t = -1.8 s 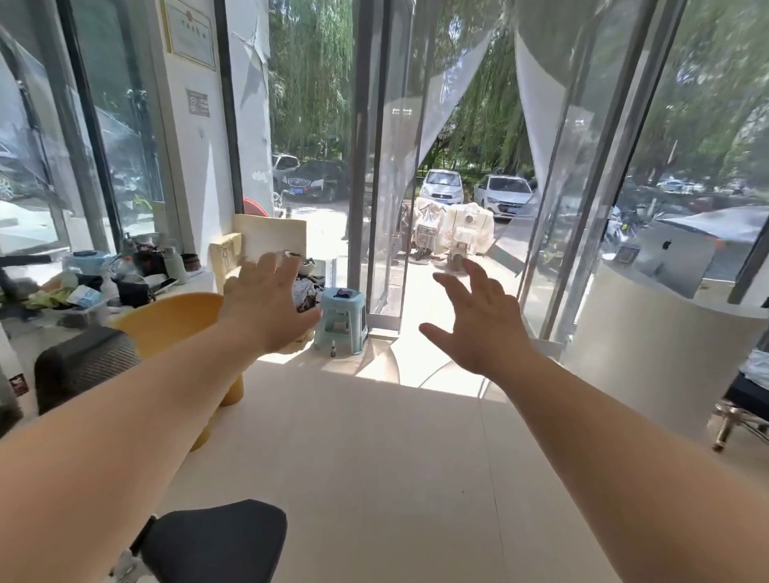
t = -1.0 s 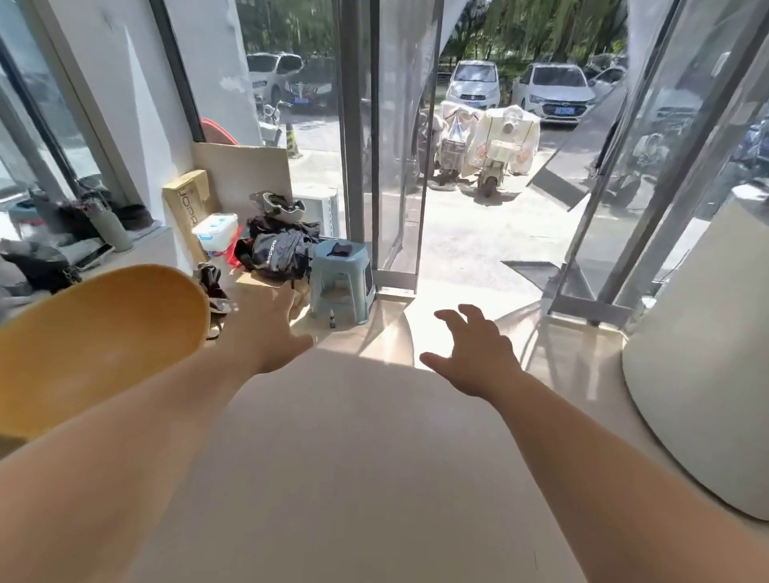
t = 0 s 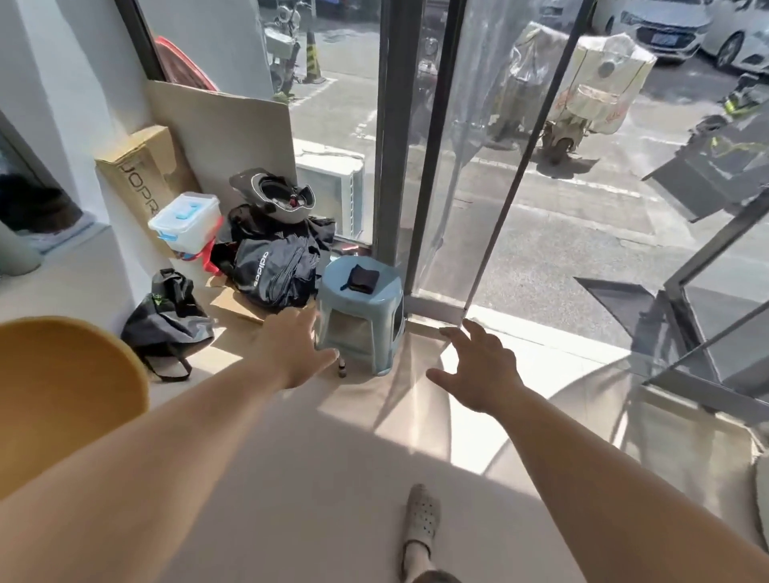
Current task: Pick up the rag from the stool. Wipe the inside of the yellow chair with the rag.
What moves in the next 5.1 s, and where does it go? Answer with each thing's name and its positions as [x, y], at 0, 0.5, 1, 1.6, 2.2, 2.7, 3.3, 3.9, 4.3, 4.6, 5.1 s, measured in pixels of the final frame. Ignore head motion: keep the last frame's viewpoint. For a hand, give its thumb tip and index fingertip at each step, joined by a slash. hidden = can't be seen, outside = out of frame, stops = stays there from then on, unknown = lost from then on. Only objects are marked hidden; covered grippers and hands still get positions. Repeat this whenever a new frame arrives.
dark gray and orange rag: [363, 279] [363, 279] [363, 279] [361, 276] [349, 237] [268, 252] [38, 386] outside outside outside [22, 527]
left hand: [336, 350]/[313, 318] [347, 264]/[328, 256] [336, 247]/[327, 247] [356, 275]/[352, 279] [348, 238]/[346, 237] [248, 236]/[251, 225] outside outside outside outside outside
right hand: [428, 369]/[444, 326] [398, 272]/[403, 256] [366, 249]/[375, 243] [362, 279]/[364, 274] [360, 240]/[344, 234] [267, 242]/[259, 251] [68, 339]/[75, 346] outside outside outside outside

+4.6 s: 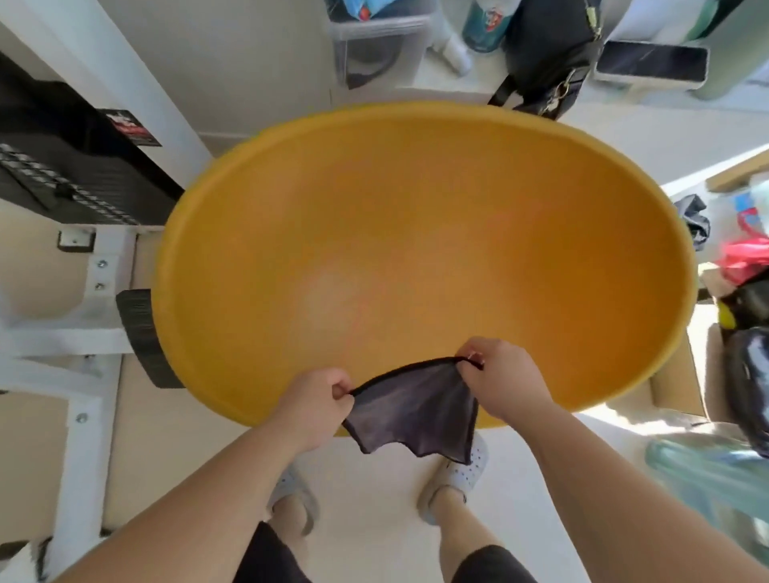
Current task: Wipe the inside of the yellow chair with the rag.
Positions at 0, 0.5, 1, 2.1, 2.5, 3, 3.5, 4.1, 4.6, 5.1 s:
dark gray and orange rag: [415, 409] [393, 361] [393, 318] [379, 364] [364, 339] [403, 280] [377, 327] [353, 378] [333, 382] [357, 309]
left hand: [349, 392]/[355, 395] [313, 346]/[304, 335] [306, 344]/[291, 320] [297, 343]/[287, 322] [296, 343]/[287, 321] [294, 343]/[287, 322] [293, 343]/[288, 320] [291, 341]/[288, 320] [291, 343]/[287, 324] [290, 336]/[287, 319]
right hand: [467, 360]/[456, 359] [363, 348]/[389, 317] [358, 298]/[387, 267] [363, 373]/[352, 340] [331, 351]/[335, 310] [371, 285]/[386, 249] [362, 343]/[354, 308] [348, 397]/[328, 361] [311, 407]/[303, 362] [322, 322]/[337, 280]

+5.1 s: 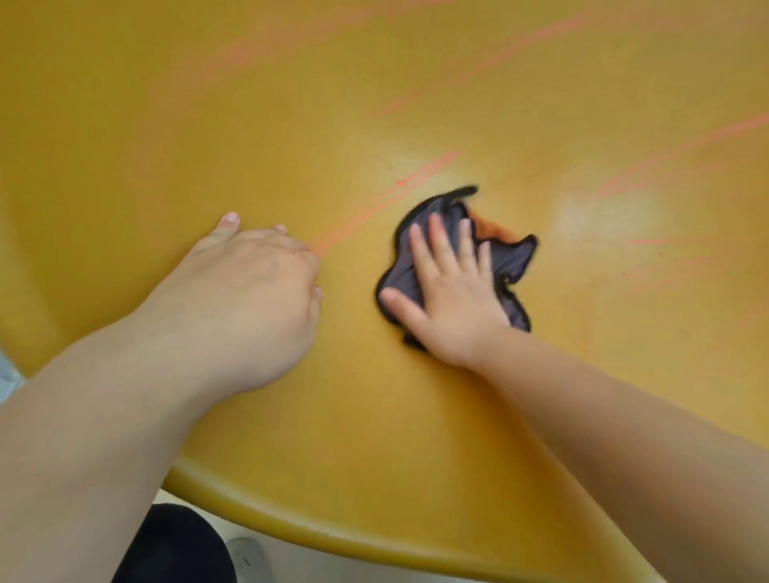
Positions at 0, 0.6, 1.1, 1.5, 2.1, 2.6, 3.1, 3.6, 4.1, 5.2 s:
dark gray and orange rag: [454, 270] [506, 208] [487, 179] [365, 295] [408, 267] [305, 309] [323, 274] [295, 304] [320, 261] [262, 70]
left hand: [322, 269]/[321, 254] [242, 257]/[232, 227] [188, 231]/[176, 181] [206, 233]/[194, 199] [238, 274]/[203, 246] [159, 252]/[176, 214] [148, 247]/[123, 169] [143, 245]/[132, 179] [80, 248]/outside outside
right hand: [386, 287]/[418, 225] [434, 211]/[480, 162] [419, 201]/[444, 146] [339, 350]/[312, 272] [381, 317]/[356, 245] [250, 377]/[221, 288] [258, 318]/[258, 229] [227, 370]/[218, 268] [235, 288]/[270, 197] [165, 50]/outside

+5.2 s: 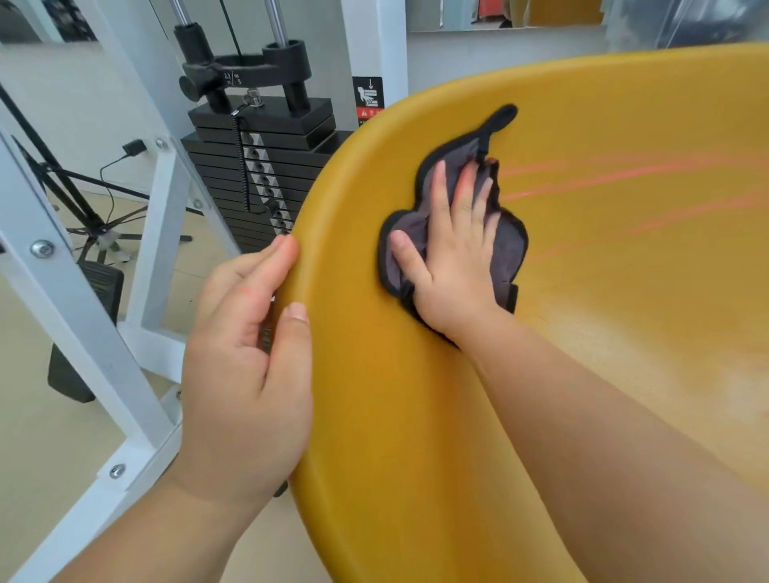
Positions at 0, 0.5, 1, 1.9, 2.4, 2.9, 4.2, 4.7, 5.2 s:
dark gray and orange rag: [454, 234] [454, 349] [423, 398] [529, 217] [483, 220] [568, 301] [667, 538] outside outside
left hand: [293, 303]/[288, 235] [292, 303]/[289, 236] [292, 301]/[285, 236] [295, 305]/[289, 238] [294, 303]/[284, 238] [308, 306]/[270, 224] [580, 523]/[542, 422] [675, 535]/[643, 443] [662, 544]/[634, 457]
right hand: [396, 223]/[443, 166] [417, 390]/[414, 296] [388, 462]/[372, 359] [466, 213]/[525, 167] [418, 226]/[465, 168] [490, 298]/[544, 256] [590, 582]/[582, 466] [733, 483]/[752, 401] outside

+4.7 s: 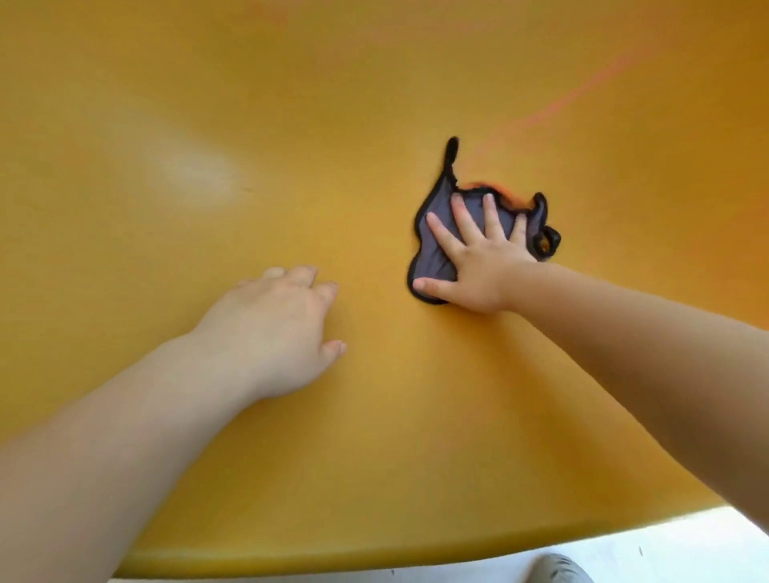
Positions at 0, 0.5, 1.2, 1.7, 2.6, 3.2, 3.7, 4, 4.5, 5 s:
dark gray and orange rag: [475, 240] [519, 249] [472, 316] [575, 324] [492, 440] [568, 346] [553, 369] [460, 398] [635, 328] [751, 284]
left hand: [352, 337]/[338, 276] [361, 349]/[349, 293] [307, 374]/[290, 323] [322, 438]/[321, 353] [324, 346]/[330, 332] [307, 374]/[341, 350] [317, 382]/[352, 349] [327, 367]/[350, 343] [413, 376]/[416, 347] [532, 418]/[508, 345]
right hand: [411, 284]/[428, 220] [453, 291]/[472, 227] [395, 360]/[443, 281] [476, 342]/[545, 291] [455, 473]/[440, 397] [515, 363]/[519, 316] [503, 383]/[504, 333] [402, 420]/[426, 354] [521, 351]/[575, 303] [675, 299]/[732, 231]

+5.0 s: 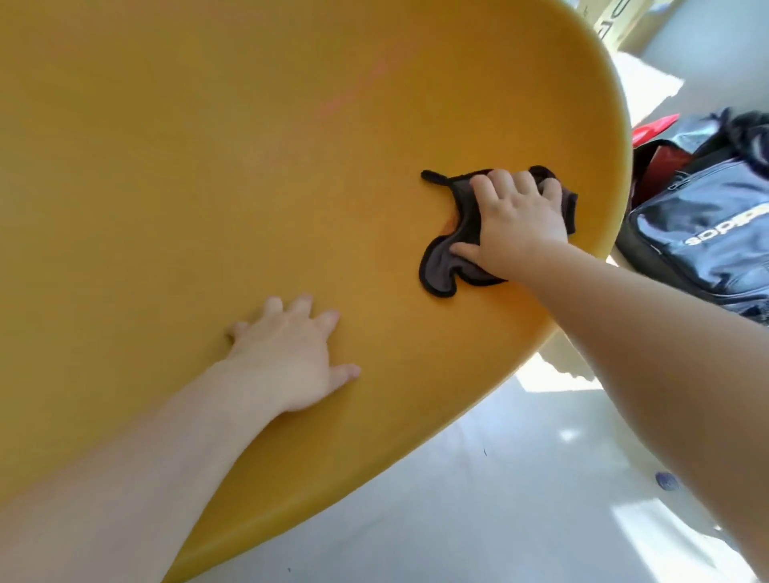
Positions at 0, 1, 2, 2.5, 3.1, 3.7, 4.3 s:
dark gray and orange rag: [493, 228] [396, 268] [451, 222] [488, 208] [454, 318] [545, 264] [503, 186]
left hand: [365, 367]/[341, 312] [381, 380]/[337, 306] [384, 378]/[336, 317] [384, 376]/[337, 318] [408, 414]/[366, 302] [361, 378]/[322, 266] [349, 373]/[311, 270]
right hand: [453, 248]/[477, 192] [349, 284]/[355, 240] [393, 232]/[435, 186] [426, 225]/[460, 173] [406, 330]/[429, 276] [482, 263]/[538, 221] [458, 210]/[469, 163]

